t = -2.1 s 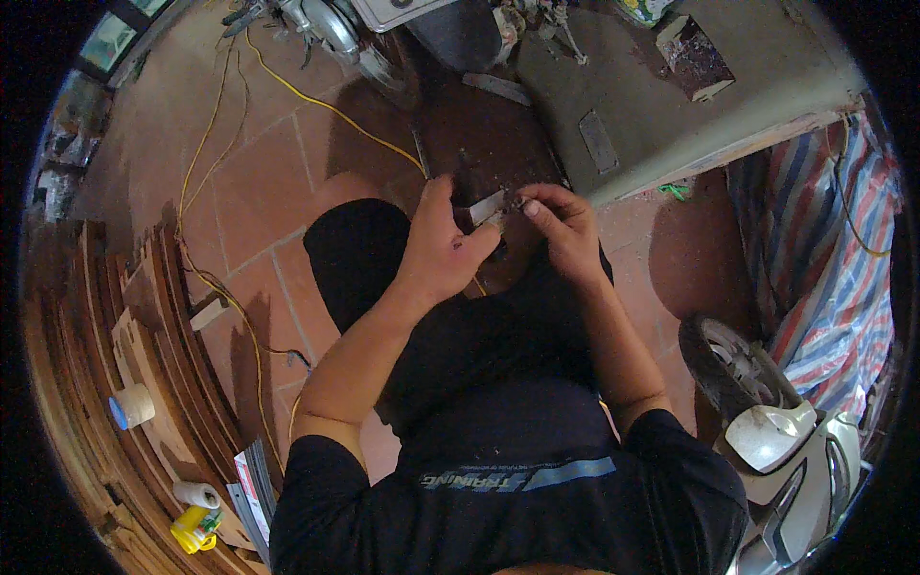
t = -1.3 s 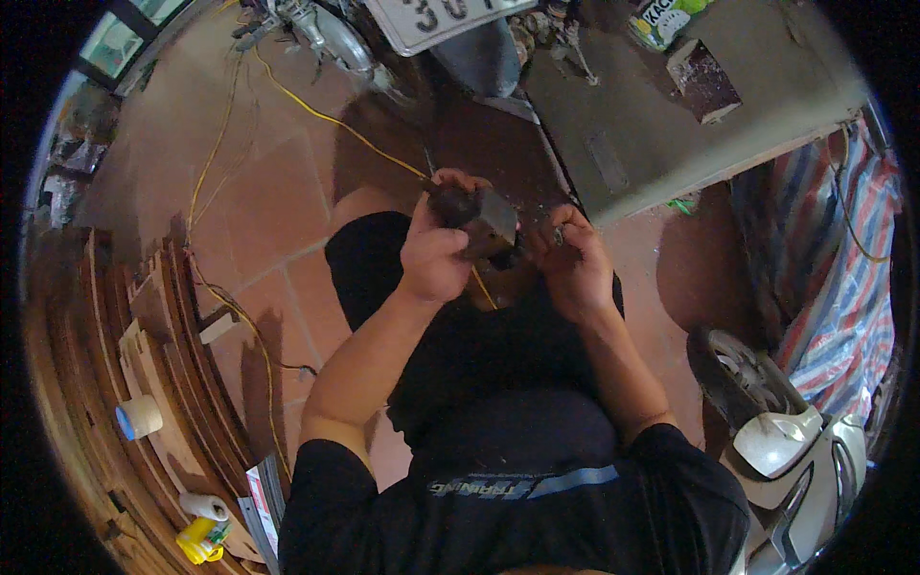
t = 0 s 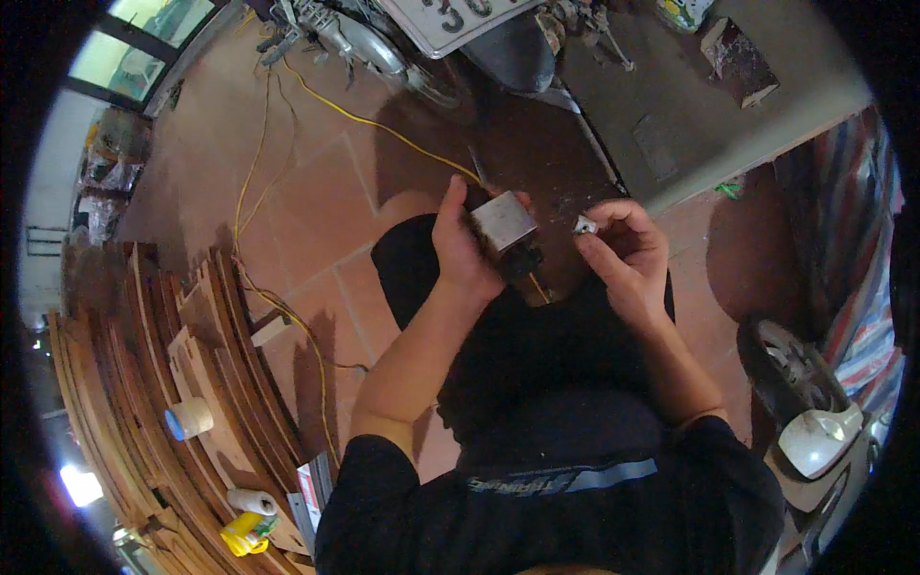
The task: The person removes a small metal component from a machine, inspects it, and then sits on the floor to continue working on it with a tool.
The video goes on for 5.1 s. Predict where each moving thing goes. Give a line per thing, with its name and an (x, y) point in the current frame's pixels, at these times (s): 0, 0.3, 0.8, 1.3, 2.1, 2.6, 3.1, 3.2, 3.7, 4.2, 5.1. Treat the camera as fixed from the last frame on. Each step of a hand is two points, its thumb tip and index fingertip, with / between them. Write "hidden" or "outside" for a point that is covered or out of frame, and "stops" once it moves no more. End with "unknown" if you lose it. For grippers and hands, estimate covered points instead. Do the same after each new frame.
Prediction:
steel block tool holder with black shaft and knob: (505, 227) (519, 237) (535, 248) (533, 250) (531, 251) (532, 252) (528, 249) (528, 247) (527, 248) (516, 233) (498, 222)
small silver metal insert: (585, 226) (574, 229) (549, 230) (548, 232) (545, 231) (542, 233) (536, 235) (536, 235) (543, 232) (571, 222) hidden
left hand: (453, 176)/(498, 181) (486, 179)/(512, 187) (517, 190)/(530, 197) (539, 214)/(538, 201) (529, 219)/(532, 204) (526, 219)/(534, 205) (525, 212)/(527, 209) (525, 211)/(526, 210) (517, 211)/(523, 210) (502, 192)/(520, 195) (461, 188)/(484, 185)
right hand: (579, 242)/(586, 220) (578, 241)/(577, 221) (559, 237)/(557, 216) (554, 240)/(554, 215) (554, 240)/(550, 215) (558, 241)/(549, 218) (552, 242)/(542, 219) (551, 242)/(541, 219) (554, 240)/(554, 224) (572, 231)/(573, 217) (538, 240)/(524, 238)

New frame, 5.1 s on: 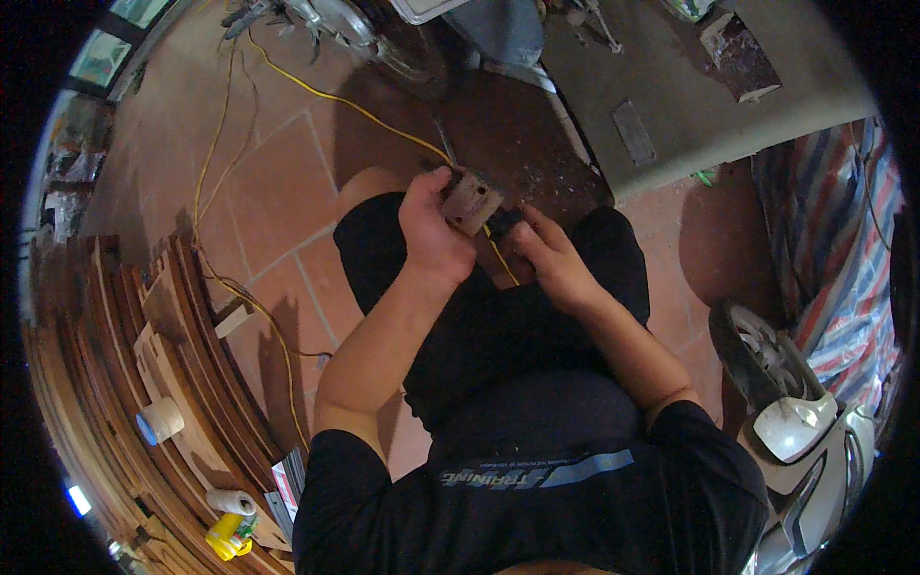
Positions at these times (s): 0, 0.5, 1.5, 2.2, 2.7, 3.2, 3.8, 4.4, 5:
steel block tool holder with black shaft and knob: (471, 204) (509, 235) (529, 266) (535, 247) (528, 229) (531, 228) (539, 248) (531, 230) (399, 182)
left hand: (433, 168)/(458, 165) (456, 237)/(512, 167) (518, 319)/(548, 228) (543, 301)/(551, 214) (544, 265)/(535, 207) (539, 274)/(534, 193) (550, 284)/(559, 211) (548, 265)/(527, 194) (351, 158)/(399, 144)
right hand: (515, 225)/(498, 221) (508, 281)/(539, 236) (524, 299)/(565, 254) (529, 287)/(566, 230) (528, 272)/(556, 224) (527, 266)/(558, 223) (527, 282)/(562, 228) (520, 272)/(548, 222) (558, 188)/(554, 190)

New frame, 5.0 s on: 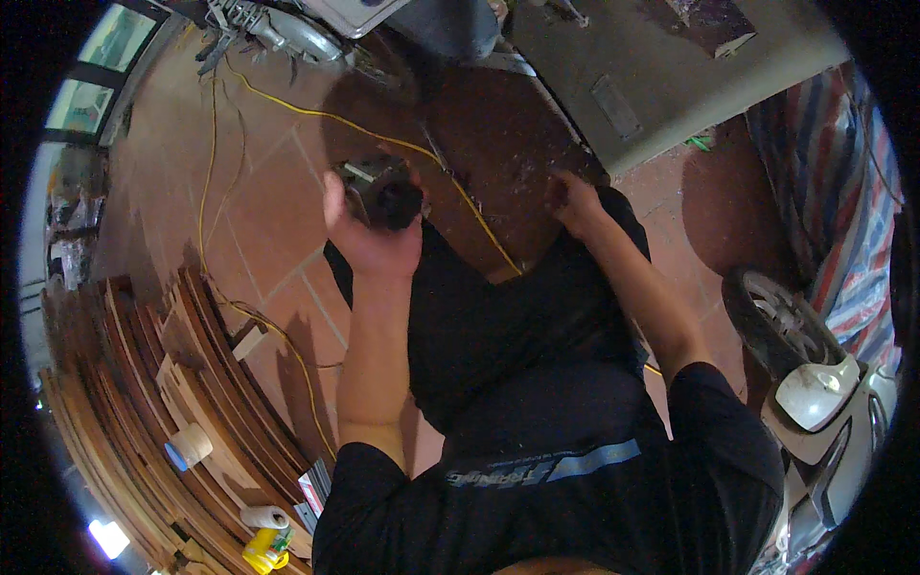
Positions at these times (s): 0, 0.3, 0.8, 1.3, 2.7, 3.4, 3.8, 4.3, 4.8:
steel block tool holder with black shaft and knob: (378, 191) (387, 195) (338, 257) (323, 269) (392, 242) (396, 226) (397, 223) stops
left hand: (328, 176)/(373, 155) (340, 182)/(371, 156) (294, 257)/(322, 225) (288, 271)/(306, 245) (328, 250)/(390, 196) (335, 231)/(394, 184) (335, 225)/(395, 181) (334, 221)/(396, 178) (338, 222)/(402, 177)
right hand: (549, 173)/(544, 175) (500, 194)/(507, 197) (500, 200)/(507, 193) (505, 217)/(507, 217) (501, 216)/(511, 215) (503, 213)/(512, 200) (501, 220)/(511, 204) stops

